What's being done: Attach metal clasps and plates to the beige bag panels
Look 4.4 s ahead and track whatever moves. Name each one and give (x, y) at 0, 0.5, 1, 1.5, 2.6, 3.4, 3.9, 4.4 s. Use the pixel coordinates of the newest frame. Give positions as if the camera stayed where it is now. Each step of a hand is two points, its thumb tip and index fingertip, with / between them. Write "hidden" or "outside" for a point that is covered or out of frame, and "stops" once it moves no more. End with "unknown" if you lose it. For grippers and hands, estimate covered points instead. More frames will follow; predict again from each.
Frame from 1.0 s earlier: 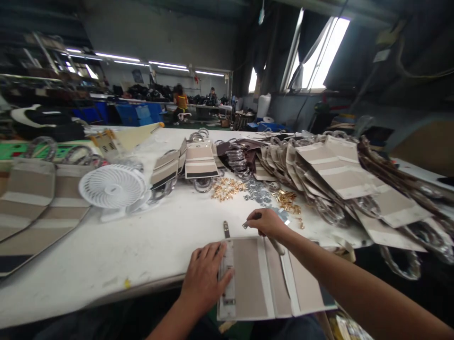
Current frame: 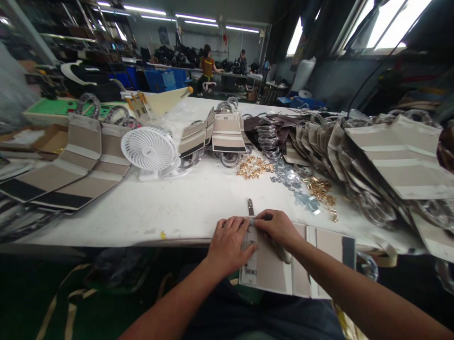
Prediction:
beige bag panel with handles: (294, 260) (280, 255) (283, 257) (286, 255) (300, 278) hidden hidden (287, 264)
metal hand tool: (282, 253) (285, 251) hidden hidden (274, 210) hidden hidden (273, 199)
left hand: (255, 245)/(252, 220) (251, 236)/(251, 216) (246, 219)/(245, 212) (250, 224)/(250, 220) (253, 220)/(252, 218) unknown
right hand: (256, 222)/(256, 223) (258, 220)/(254, 218) (258, 223)/(257, 221) (259, 224)/(255, 223) (280, 190)/(284, 206) unknown

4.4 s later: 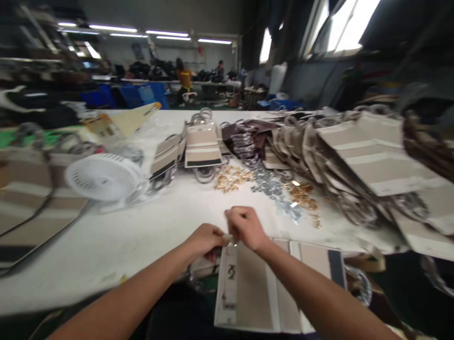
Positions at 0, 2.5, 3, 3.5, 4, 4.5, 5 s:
beige bag panel with handles: (278, 286) (165, 153) stops
beige and burgundy bag panel with handles: (21, 192) outside outside hidden outside outside (186, 338)
metal hand tool: (235, 234) hidden hidden hidden hidden outside hidden
left hand: (236, 236)/(232, 239) (4, 224)/outside outside unknown
right hand: (219, 215)/(233, 239) (173, 215)/(185, 224) unknown

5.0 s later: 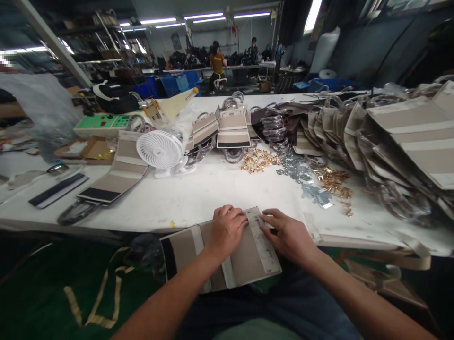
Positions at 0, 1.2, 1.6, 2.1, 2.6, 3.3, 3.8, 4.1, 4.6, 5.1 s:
oblong silver backing plate: hidden hidden hidden (317, 198) (247, 218) (249, 217) (248, 216) (247, 214) (247, 215) (249, 218)
left hand: (246, 221)/(248, 220) (243, 229)/(247, 217) (242, 227)/(246, 216) (243, 230)/(246, 219) (244, 231)/(246, 218) (244, 231)/(246, 216) (244, 229)/(248, 218) (245, 220)/(245, 218) (242, 220)/(244, 220) (246, 221)/(245, 221)
right hand: (267, 228)/(260, 219) (257, 227)/(250, 215) (318, 198)/(318, 194) (323, 199)/(319, 199) (255, 217)/(250, 219) (252, 216)/(250, 218) (253, 214)/(251, 215) (253, 217)/(251, 219) (281, 174)/(279, 170) (284, 172)/(282, 171)

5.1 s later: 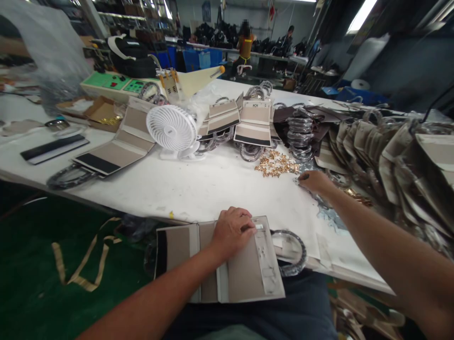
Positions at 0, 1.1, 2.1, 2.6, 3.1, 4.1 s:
square silver backing plate: (297, 180) (264, 253) (266, 257) (266, 253) stops
right hand: (302, 182)/(299, 180) (266, 256)/(265, 251) (269, 257)/(268, 261) (270, 253)/(268, 254) (273, 250)/(270, 252) (264, 250)/(266, 251)

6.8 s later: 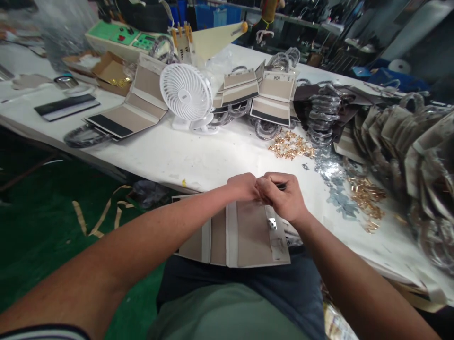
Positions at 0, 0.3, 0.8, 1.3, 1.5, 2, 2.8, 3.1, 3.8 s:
beige and burgundy bag panel with handles: (231, 231) (229, 233) (228, 236) (228, 230) (227, 229) (228, 228) (226, 221) (224, 221) (222, 224)
metal hand tool: (277, 187) (284, 191) (278, 195) (286, 202) (290, 207) (303, 228) (299, 220) (297, 218) (285, 220)
left hand: (266, 197)/(257, 195) (262, 199)/(260, 199) (263, 199)/(260, 199) (277, 282)/(279, 234) (264, 271)/(277, 237) (266, 271)/(278, 235) (259, 263)/(276, 232) stops
right hand: (255, 182)/(268, 202) (291, 169)/(297, 192) (283, 170)/(289, 190) (286, 179)/(292, 199) (296, 182)/(300, 203) (325, 206)/(323, 225) (333, 201)/(327, 216) (329, 199)/(325, 214) (298, 201)/(297, 223)

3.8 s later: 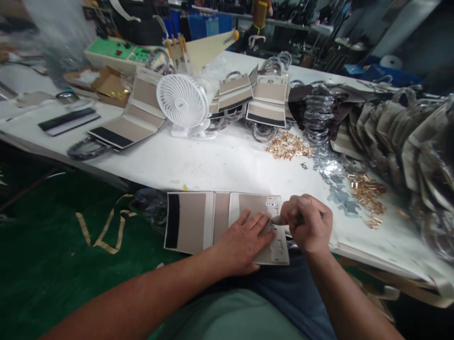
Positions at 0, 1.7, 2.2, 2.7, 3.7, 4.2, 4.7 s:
beige and burgundy bag panel with handles: (224, 226) hidden hidden (261, 241) (278, 229) stops
metal hand tool: (285, 219) hidden hidden hidden (329, 240) (321, 243) (325, 246)

